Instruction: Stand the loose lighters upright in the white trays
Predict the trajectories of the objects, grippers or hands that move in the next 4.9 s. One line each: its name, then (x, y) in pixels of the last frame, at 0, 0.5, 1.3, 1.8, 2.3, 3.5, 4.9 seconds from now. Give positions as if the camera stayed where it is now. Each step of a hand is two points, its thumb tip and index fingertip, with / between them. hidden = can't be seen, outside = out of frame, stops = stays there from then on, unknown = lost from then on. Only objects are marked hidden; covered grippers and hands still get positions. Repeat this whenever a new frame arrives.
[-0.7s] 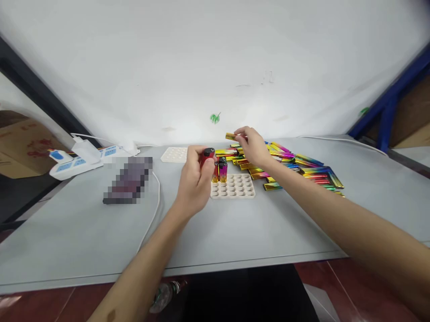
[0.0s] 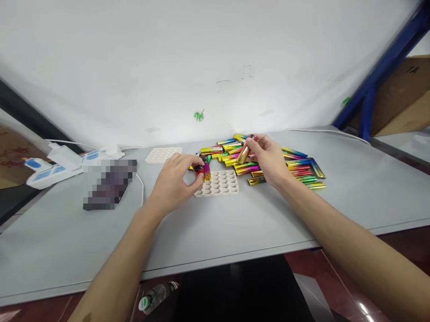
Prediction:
red and gold lighter: (245, 152) (238, 161) (234, 164) (213, 176) (180, 161) (175, 167) (201, 165)
left hand: (198, 172)/(202, 167) (193, 172)/(198, 169) (194, 170)/(200, 160) (217, 178)/(214, 170) (190, 160)/(187, 157) (169, 148)/(182, 163) (209, 165)/(208, 160)
right hand: (245, 138)/(246, 140) (238, 146)/(239, 145) (232, 153)/(232, 148) (216, 175)/(221, 166) (254, 133)/(249, 147) (236, 151)/(235, 161) (233, 154)/(233, 164)

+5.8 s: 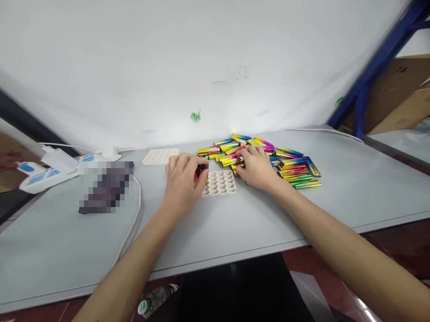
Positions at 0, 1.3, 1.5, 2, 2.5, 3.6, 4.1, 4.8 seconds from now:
silver and gold lighter: hidden (233, 160) (243, 153) (247, 154) (245, 159) (241, 162) (231, 157) (230, 163)
left hand: (204, 169)/(207, 165) (208, 172)/(192, 152) (210, 174)/(200, 161) (213, 177)/(203, 163) (183, 154)/(187, 158) (188, 167)/(184, 159) (189, 162)/(191, 159) (191, 162)/(193, 159)
right hand: (240, 165)/(236, 156) (235, 150)/(234, 152) (245, 138)/(242, 147) (245, 134)/(244, 147) (241, 143)/(248, 165) (242, 141)/(235, 165) (231, 152)/(226, 154) (224, 164)/(235, 158)

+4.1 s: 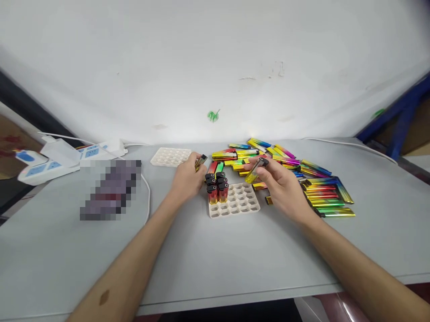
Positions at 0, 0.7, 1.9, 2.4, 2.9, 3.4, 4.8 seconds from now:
silver and gold lighter: (255, 172) (252, 177) (248, 178) stops
silver and gold lighter: (200, 162) (200, 163) (184, 167) (192, 166) (189, 165) (191, 165) (243, 172)
left hand: (203, 168)/(205, 163) (205, 168)/(207, 163) (174, 146)/(193, 163) (194, 158)/(198, 163) (186, 150)/(196, 164) (192, 156)/(196, 160) (233, 176)/(245, 167)
right hand: (258, 167)/(249, 166) (245, 177)/(259, 172) (256, 168)/(255, 155) (255, 169)/(254, 156) (253, 171)/(251, 157) (250, 175)/(251, 159) (248, 179)/(243, 170)

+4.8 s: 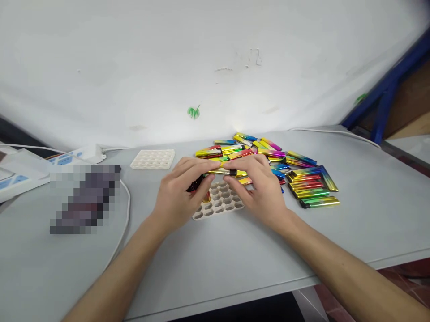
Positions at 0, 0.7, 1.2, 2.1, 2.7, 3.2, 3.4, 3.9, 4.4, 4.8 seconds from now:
silver and gold lighter: (220, 172) (220, 163) hidden hidden hidden hidden hidden hidden hidden hidden
blue and gold lighter: hidden hidden hidden hidden hidden (276, 175) (278, 157) (270, 151) (270, 158) (277, 154)
red and gold lighter: (197, 167) (197, 167) (197, 167) (197, 167) (189, 171) stops
left hand: (211, 176)/(223, 167) (215, 192)/(213, 165) (214, 193)/(214, 171) (186, 185)/(203, 177) (188, 185)/(200, 174) (189, 176)/(195, 172) (189, 175)/(192, 171) stops
right hand: (227, 178)/(222, 169) (233, 175)/(224, 166) (240, 172)/(231, 165) (255, 156)/(249, 155) (262, 165)/(265, 164) (271, 178)/(275, 174) (273, 160)/(275, 160) (275, 137)/(261, 147) (269, 141)/(268, 150) (286, 132)/(272, 159)

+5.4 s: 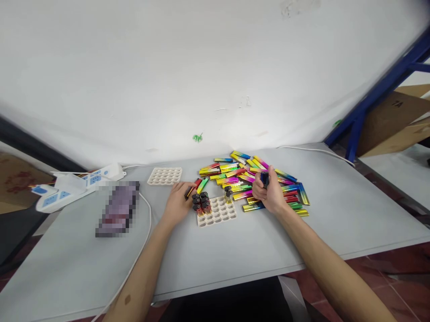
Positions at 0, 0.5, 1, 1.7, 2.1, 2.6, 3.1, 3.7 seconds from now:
blue and gold lighter: (264, 180) (265, 178) (265, 180) (243, 191) (233, 198) stops
right hand: (268, 164)/(263, 186) (264, 167)/(265, 185) (263, 168)/(266, 187) (242, 190)/(244, 195) (235, 199)/(238, 192) (234, 203)/(236, 195) (236, 199)/(234, 195) (240, 185)/(237, 187)

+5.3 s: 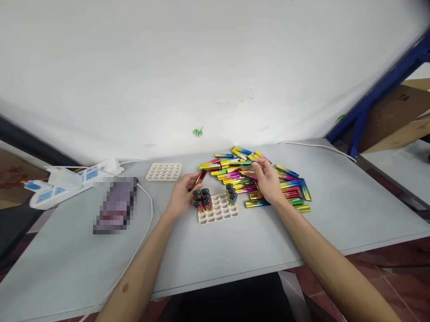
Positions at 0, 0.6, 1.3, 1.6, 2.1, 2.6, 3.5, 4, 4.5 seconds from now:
red and gold lighter: (198, 180) (182, 181) (176, 184) (177, 184) (178, 185) (182, 185) (186, 185) (187, 184) (176, 186)
green and gold lighter: (249, 170) (253, 171) (257, 174) (258, 175) (259, 174) (261, 174) (215, 193) stops
left hand: (203, 185)/(201, 177) (188, 183)/(188, 176) (170, 168)/(179, 190) (172, 168)/(181, 189) (173, 169)/(181, 189) (178, 170)/(185, 190) (186, 171)/(189, 190) (187, 172)/(189, 190) (170, 169)/(179, 189)
right hand: (253, 163)/(252, 163) (251, 164)/(250, 165) (263, 159)/(256, 180) (258, 161)/(258, 180) (261, 159)/(258, 180) (259, 163)/(261, 180) (213, 189)/(214, 184) (213, 194)/(213, 191) (247, 169)/(246, 167)

